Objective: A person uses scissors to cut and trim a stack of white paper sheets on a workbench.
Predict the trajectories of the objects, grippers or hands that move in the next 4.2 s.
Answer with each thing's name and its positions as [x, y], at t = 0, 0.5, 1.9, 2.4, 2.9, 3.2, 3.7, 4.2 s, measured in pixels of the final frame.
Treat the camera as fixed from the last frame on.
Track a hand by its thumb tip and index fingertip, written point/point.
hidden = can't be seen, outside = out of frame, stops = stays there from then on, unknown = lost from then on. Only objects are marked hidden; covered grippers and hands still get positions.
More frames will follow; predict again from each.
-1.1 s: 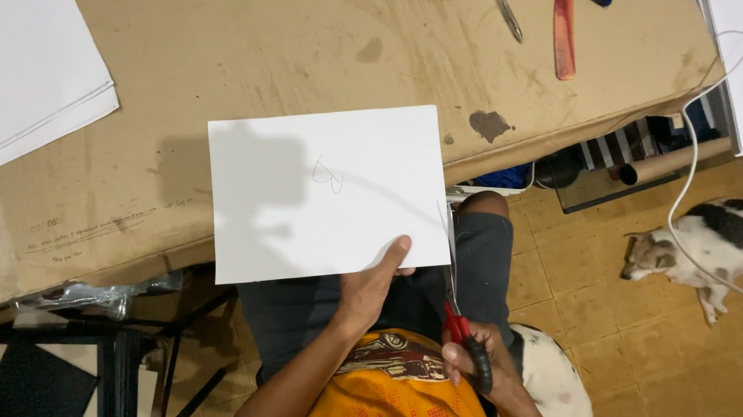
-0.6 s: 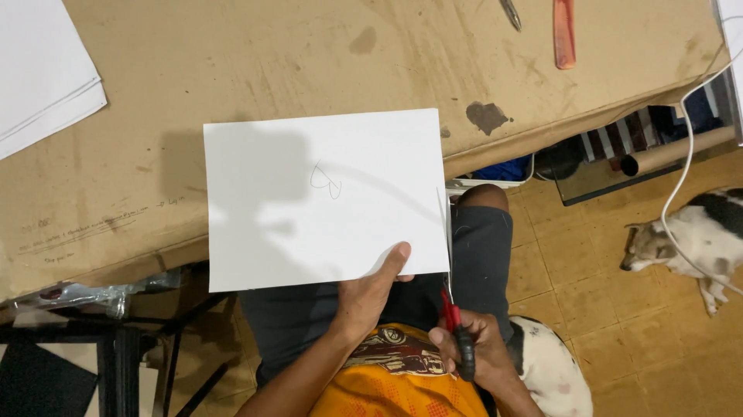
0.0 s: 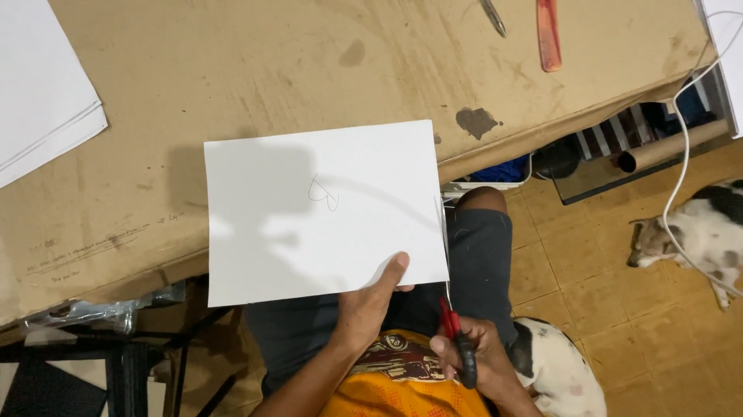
white paper sheets with a scribble: [326, 212] [335, 237] [338, 256] [329, 195] [328, 193] [287, 179] [259, 83] outside
scissors with red and black handles: [448, 298] [455, 288] [452, 269] [464, 295] [454, 291] [500, 261] [489, 171] [319, 76]
left hand: [405, 257]/[399, 254] [413, 286]/[408, 279] [412, 305]/[397, 288] [409, 247]/[399, 245] [405, 239]/[397, 225] [361, 255]/[341, 219] outside [282, 122]/[242, 79]
right hand: [430, 340]/[445, 351] [427, 325]/[423, 313] [426, 311]/[423, 293] [445, 336]/[458, 343] [434, 329]/[458, 347] [473, 301]/[472, 298] [470, 226]/[468, 210] [345, 133]/[364, 105]

